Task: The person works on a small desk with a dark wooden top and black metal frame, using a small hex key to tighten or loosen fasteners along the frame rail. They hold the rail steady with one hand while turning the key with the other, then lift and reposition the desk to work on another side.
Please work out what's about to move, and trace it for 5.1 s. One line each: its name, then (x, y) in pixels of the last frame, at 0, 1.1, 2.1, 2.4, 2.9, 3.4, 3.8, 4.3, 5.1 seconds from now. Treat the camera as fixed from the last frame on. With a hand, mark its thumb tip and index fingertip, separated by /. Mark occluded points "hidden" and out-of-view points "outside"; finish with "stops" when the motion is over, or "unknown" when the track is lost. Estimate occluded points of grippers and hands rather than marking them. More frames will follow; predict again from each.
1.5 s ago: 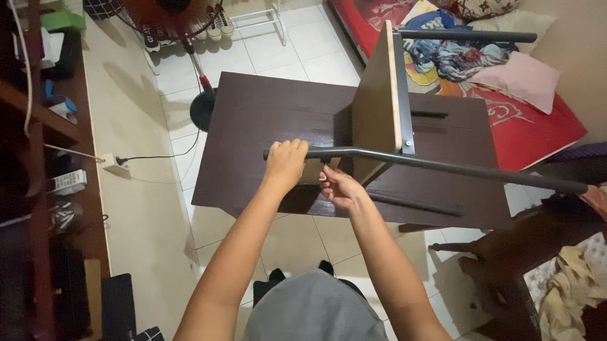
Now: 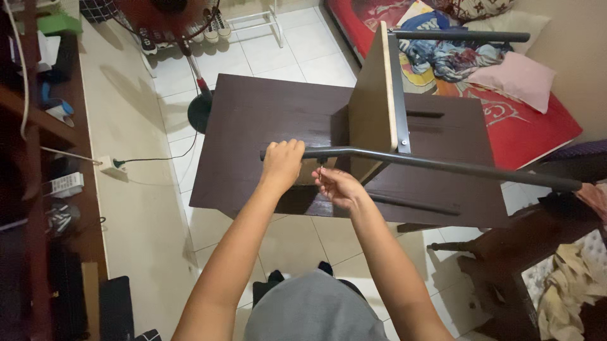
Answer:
small metal hex key: (320, 173) (326, 173) (333, 185) (345, 195) (403, 234) (460, 230) (492, 226) hidden hidden
left hand: (298, 159)/(298, 152) (298, 159)/(298, 153) (306, 168)/(305, 141) (325, 180)/(325, 163) (374, 228)/(373, 222) (427, 237)/(426, 230) (455, 230)/(452, 225) (443, 228)/(439, 217) (441, 229)/(436, 210)
right hand: (322, 168)/(318, 172) (326, 164)/(325, 168) (328, 173)/(327, 174) (344, 185)/(342, 185) (405, 229)/(406, 229) (457, 230)/(456, 226) (484, 224)/(484, 219) (454, 210)/(455, 206) (455, 210)/(458, 202)

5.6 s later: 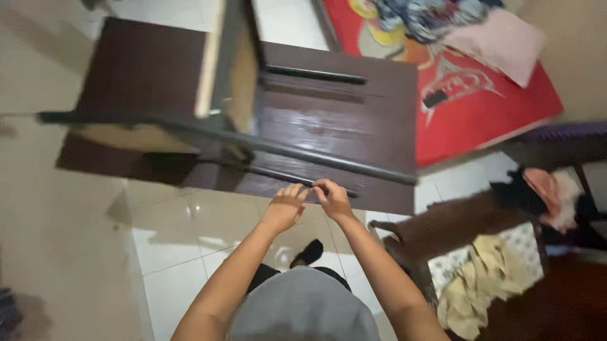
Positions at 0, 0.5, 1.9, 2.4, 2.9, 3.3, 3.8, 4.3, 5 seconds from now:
small metal hex key: (314, 188) (194, 187) (138, 149) (144, 143) (141, 141) (138, 140) (138, 140) (144, 140) (150, 139)
left hand: (304, 208)/(308, 188) (185, 215)/(181, 196) (94, 141)/(80, 126) (109, 127)/(108, 122) (105, 129)/(108, 123) (113, 133)/(106, 125) (108, 126)/(109, 122) stops
right hand: (316, 188)/(316, 183) (197, 184)/(198, 182) (137, 155)/(142, 150) (143, 146)/(147, 145) (140, 146)/(143, 145) (136, 144)/(139, 146) (139, 147)/(139, 144) (149, 150)/(142, 145) (149, 143)/(160, 146)

